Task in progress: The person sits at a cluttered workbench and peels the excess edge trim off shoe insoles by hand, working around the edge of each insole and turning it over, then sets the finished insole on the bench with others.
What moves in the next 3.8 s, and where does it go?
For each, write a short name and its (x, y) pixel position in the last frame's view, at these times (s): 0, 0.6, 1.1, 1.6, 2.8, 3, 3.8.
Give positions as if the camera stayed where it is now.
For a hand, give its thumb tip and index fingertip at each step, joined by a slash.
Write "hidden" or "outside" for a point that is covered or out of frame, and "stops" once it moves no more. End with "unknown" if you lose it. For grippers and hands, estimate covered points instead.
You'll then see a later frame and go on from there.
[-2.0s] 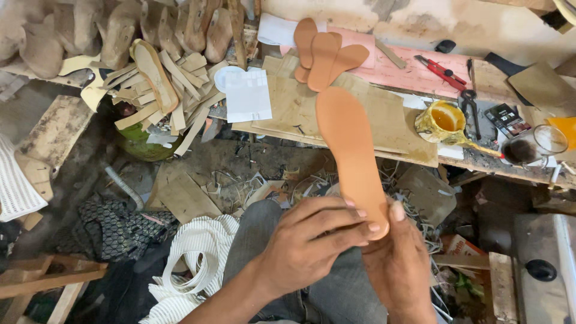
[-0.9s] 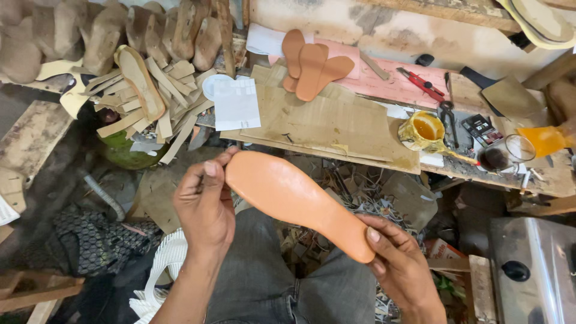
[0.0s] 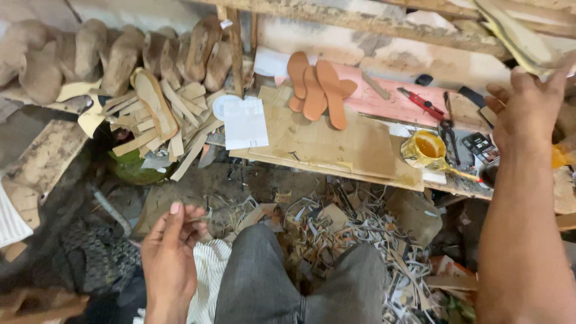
orange insole with cream underside: (520, 36) (317, 202) (318, 209) (324, 221) (338, 254) (329, 273) (289, 274)
left hand: (175, 209)/(188, 209) (288, 204)/(320, 197) (323, 222)/(328, 214) (325, 231)/(329, 222) (330, 245)/(335, 244) (323, 230)/(310, 243) (309, 220)/(304, 227)
right hand: (518, 79)/(563, 62) (377, 243)/(366, 232) (354, 231)/(346, 230) (351, 238)/(345, 225) (362, 234)/(359, 228) (349, 240)/(345, 234) (346, 214)/(342, 205)

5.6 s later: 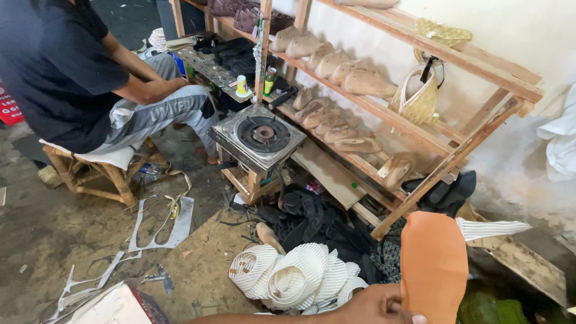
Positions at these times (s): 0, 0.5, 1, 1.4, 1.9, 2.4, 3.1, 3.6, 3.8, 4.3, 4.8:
orange insole with cream underside: (432, 274) outside outside outside outside outside outside outside outside outside outside
left hand: (421, 320)/(432, 306) outside unknown

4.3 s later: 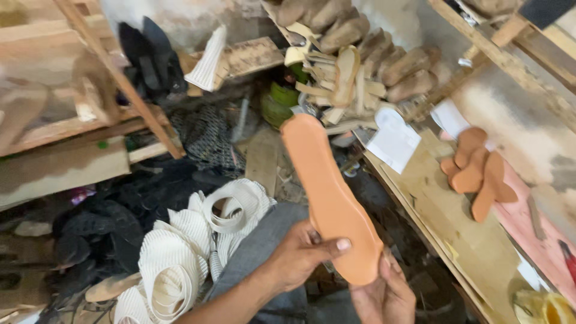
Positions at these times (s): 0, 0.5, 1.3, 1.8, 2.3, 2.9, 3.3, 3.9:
orange insole with cream underside: (331, 200) (355, 206) (380, 299) (352, 271) (365, 265) (358, 289) (388, 216) (385, 226)
left hand: (344, 243)/(351, 231) (351, 263)/(355, 239) (371, 259)/(383, 255) (380, 260)/(379, 250) (385, 301)/(398, 242) (376, 226)/(386, 225) (378, 235)/(382, 226) (375, 237)/(379, 224)
right hand: (381, 249)/(370, 238) (464, 144)/(449, 137) (422, 284)/(437, 266) (406, 270)/(398, 261) (414, 270)/(404, 256) (363, 297)/(378, 271) (413, 172)/(435, 157) (437, 166)/(450, 156)

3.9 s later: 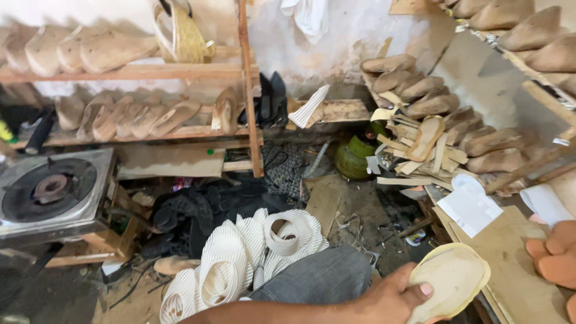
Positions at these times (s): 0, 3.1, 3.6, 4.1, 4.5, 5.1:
orange insole with cream underside: (445, 284) hidden (469, 291) (400, 322) (380, 304) (390, 301)

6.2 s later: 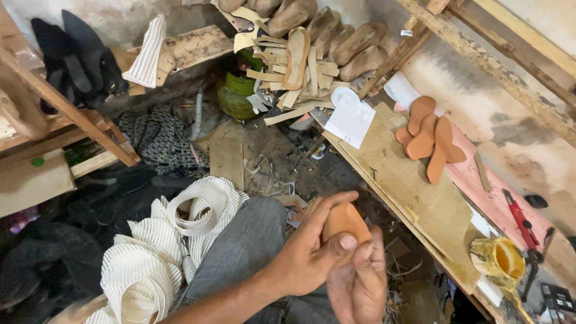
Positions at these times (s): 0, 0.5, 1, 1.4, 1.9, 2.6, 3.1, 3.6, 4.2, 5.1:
orange insole with cream underside: (342, 229) (317, 222) (303, 220) (314, 248) (320, 256) (352, 257) (311, 226) (341, 237) (297, 232) (324, 274)
left hand: (353, 237)/(353, 196) (350, 242)/(350, 193) (342, 252)/(347, 194) (335, 216)/(338, 174) (317, 191)/(327, 190) (303, 242)/(312, 205) (294, 178)/(324, 173) (353, 244)/(353, 205) (329, 270)/(325, 200) (345, 214)/(345, 201)
right hand: (363, 244)/(357, 228) (367, 237)/(353, 222) (363, 235)/(353, 225) (329, 250)/(327, 233) (334, 262)/(334, 253) (385, 237)/(395, 220) (319, 243)/(335, 218) (373, 249)/(365, 238) (350, 245)/(347, 233) (329, 271)/(356, 246)

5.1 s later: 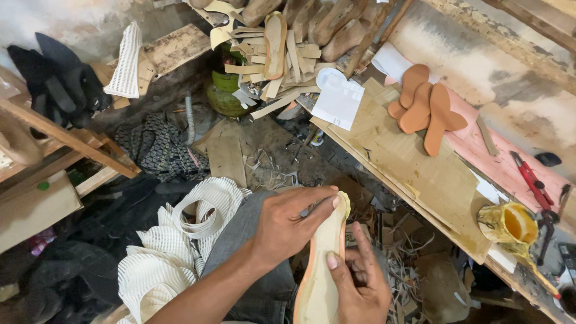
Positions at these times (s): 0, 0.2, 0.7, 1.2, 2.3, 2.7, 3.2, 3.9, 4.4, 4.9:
orange insole with cream underside: (324, 263) (323, 259) (315, 242) (313, 241) (340, 252) (266, 163) (267, 170) (274, 162) (281, 160) (296, 160)
left hand: (335, 200)/(334, 188) (343, 217)/(347, 201) (338, 227)/(348, 208) (343, 227)/(347, 213) (334, 225)/(337, 209) (321, 203)/(322, 190) (324, 206)/(328, 199) (335, 221)/(340, 215) (331, 217)/(333, 211) (335, 228)/(338, 224)
right hand: (331, 259)/(357, 230) (347, 251)/(363, 222) (371, 240)/(354, 227) (358, 240)/(343, 242) (359, 218)/(364, 208) (336, 236)/(343, 207) (339, 231)/(341, 211) (352, 235)/(348, 227) (352, 236)/(348, 222) (358, 236)/(345, 229)

